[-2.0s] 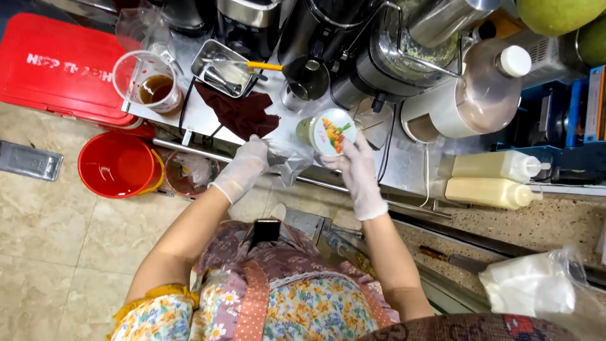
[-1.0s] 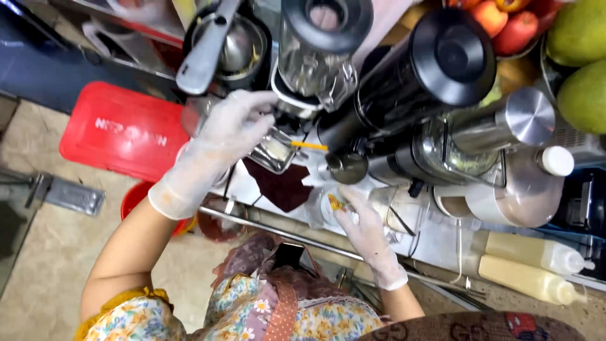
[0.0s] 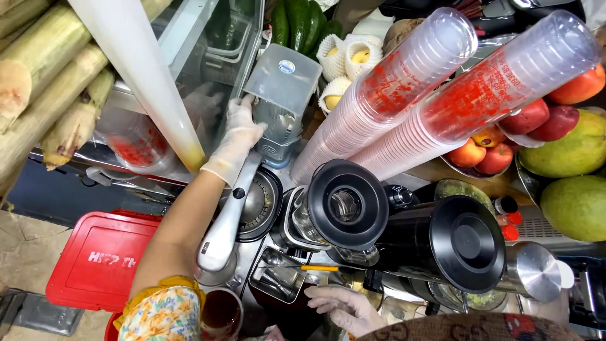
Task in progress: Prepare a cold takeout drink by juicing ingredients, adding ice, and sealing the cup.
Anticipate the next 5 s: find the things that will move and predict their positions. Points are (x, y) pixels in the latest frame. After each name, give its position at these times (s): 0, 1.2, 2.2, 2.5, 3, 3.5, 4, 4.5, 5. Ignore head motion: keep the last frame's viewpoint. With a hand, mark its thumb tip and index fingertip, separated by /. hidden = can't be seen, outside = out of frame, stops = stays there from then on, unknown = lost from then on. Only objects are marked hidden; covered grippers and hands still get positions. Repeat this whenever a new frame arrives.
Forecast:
sealed drink cup with fruit-print lid: hidden outside outside outside outside outside outside (541, 108) outside
clear plastic carry bag: hidden outside outside outside outside outside outside (541, 104) outside
translucent blue straw box lid: (282, 83) hidden hidden hidden hidden (314, 133) stops
left hand: (253, 121)/(255, 104) outside/(345, 326) (336, 331)/(346, 322) (347, 339)/(350, 320) outside/(355, 321) outside outside unknown
right hand: (336, 312)/(315, 292) outside (383, 338)/(378, 337) outside outside outside outside (579, 269)/(568, 227) (554, 257)/(531, 225)

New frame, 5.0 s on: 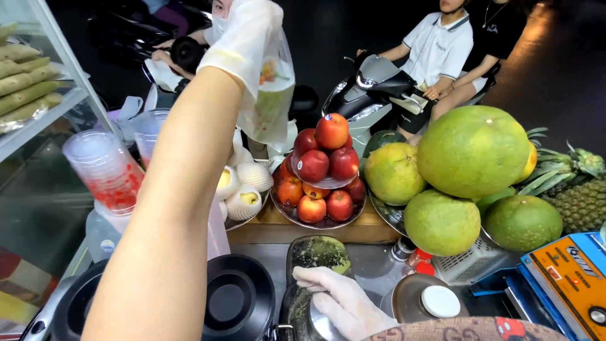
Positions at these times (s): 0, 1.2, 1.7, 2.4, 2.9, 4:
sealed drink cup with fruit-print lid: (270, 95) hidden (230, 177) hidden hidden hidden
clear plastic carry bag: (267, 90) hidden (231, 180) hidden hidden hidden
left hand: outside (297, 82)/(279, 60) outside unknown
right hand: (318, 300)/(301, 273) outside/(298, 300) outside unknown

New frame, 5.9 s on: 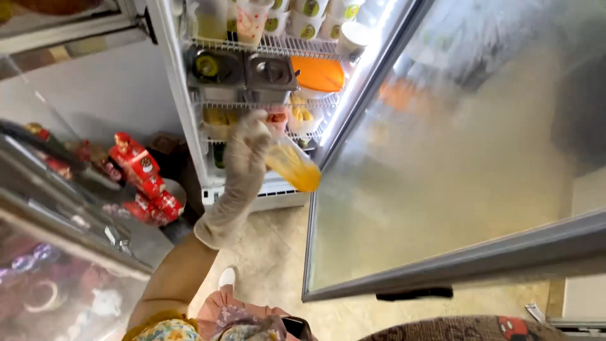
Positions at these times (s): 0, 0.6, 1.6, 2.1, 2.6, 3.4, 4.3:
glass refrigerator door: (454, 161) outside hidden hidden hidden hidden hidden
small bottle of yellow juice: (290, 161) outside hidden hidden hidden hidden hidden
left hand: (266, 141)/(259, 117) outside unknown
right hand: (416, 333)/(420, 319) outside unknown

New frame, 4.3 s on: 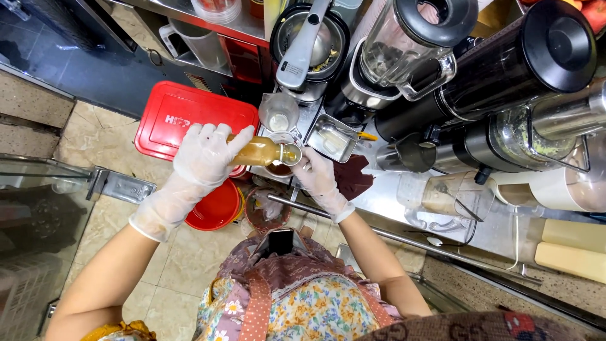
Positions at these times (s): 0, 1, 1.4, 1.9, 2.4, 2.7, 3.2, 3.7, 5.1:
small bottle of yellow juice: (254, 151) (259, 149) (261, 148) (257, 158) (235, 173) (235, 175) (283, 178) (369, 270) outside
small white bottle cap: hidden hidden hidden hidden hidden hidden hidden (401, 286) outside
steel measuring jigger: (291, 154) (295, 154) (297, 154) (301, 155) (283, 154) (293, 140) (331, 135) hidden hidden
left hand: (240, 165)/(249, 129) (235, 152)/(255, 125) (237, 155)/(256, 126) (265, 179)/(254, 144) (245, 192)/(227, 160) (247, 194)/(227, 162) (293, 203)/(277, 165) (348, 280)/(371, 244) outside
right hand: (291, 165)/(295, 155) (289, 164)/(293, 153) (289, 163)/(295, 155) (312, 163)/(316, 153) (291, 157)/(293, 154) (309, 145)/(306, 142) (335, 153)/(339, 148) (399, 290)/(405, 275) outside

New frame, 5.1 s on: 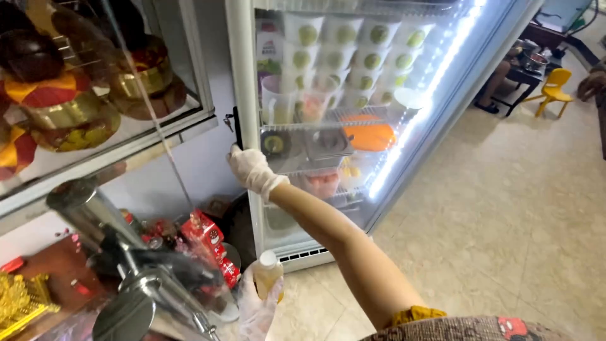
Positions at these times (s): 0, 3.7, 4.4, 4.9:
left hand: (281, 283)/(257, 265) outside unknown
right hand: (237, 164)/(236, 160) outside unknown

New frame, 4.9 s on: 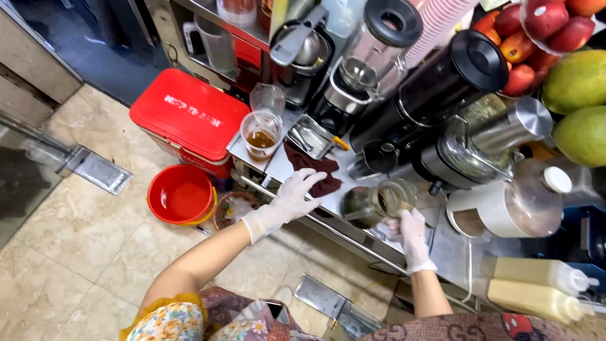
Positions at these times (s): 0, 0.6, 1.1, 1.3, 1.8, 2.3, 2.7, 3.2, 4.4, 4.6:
glass pitcher of dark liquid: (379, 203) (371, 165) stops
labeled bottle of red-orange syrup: hidden outside outside outside outside (205, 100) (214, 115) (216, 122) stops
gold bottle cap: hidden hidden hidden hidden outside (243, 92) (254, 114) (278, 127) (269, 173) (269, 174)
left hand: (320, 201)/(322, 176) (196, 130)/(185, 86) (145, 98)/(141, 65) (150, 84)/(149, 56) (203, 74)/(174, 10) (206, 144)/(206, 108) (209, 149)/(210, 116) (207, 147)/(208, 114) (197, 144)/(203, 111) (196, 144)/(203, 110)
right hand: (402, 213)/(395, 209) (239, 16)/outside outside outside outside (236, 95)/(238, 82) (254, 114)/(254, 105) (277, 129)/(278, 122) (269, 175)/(270, 170) (269, 177)/(270, 171)

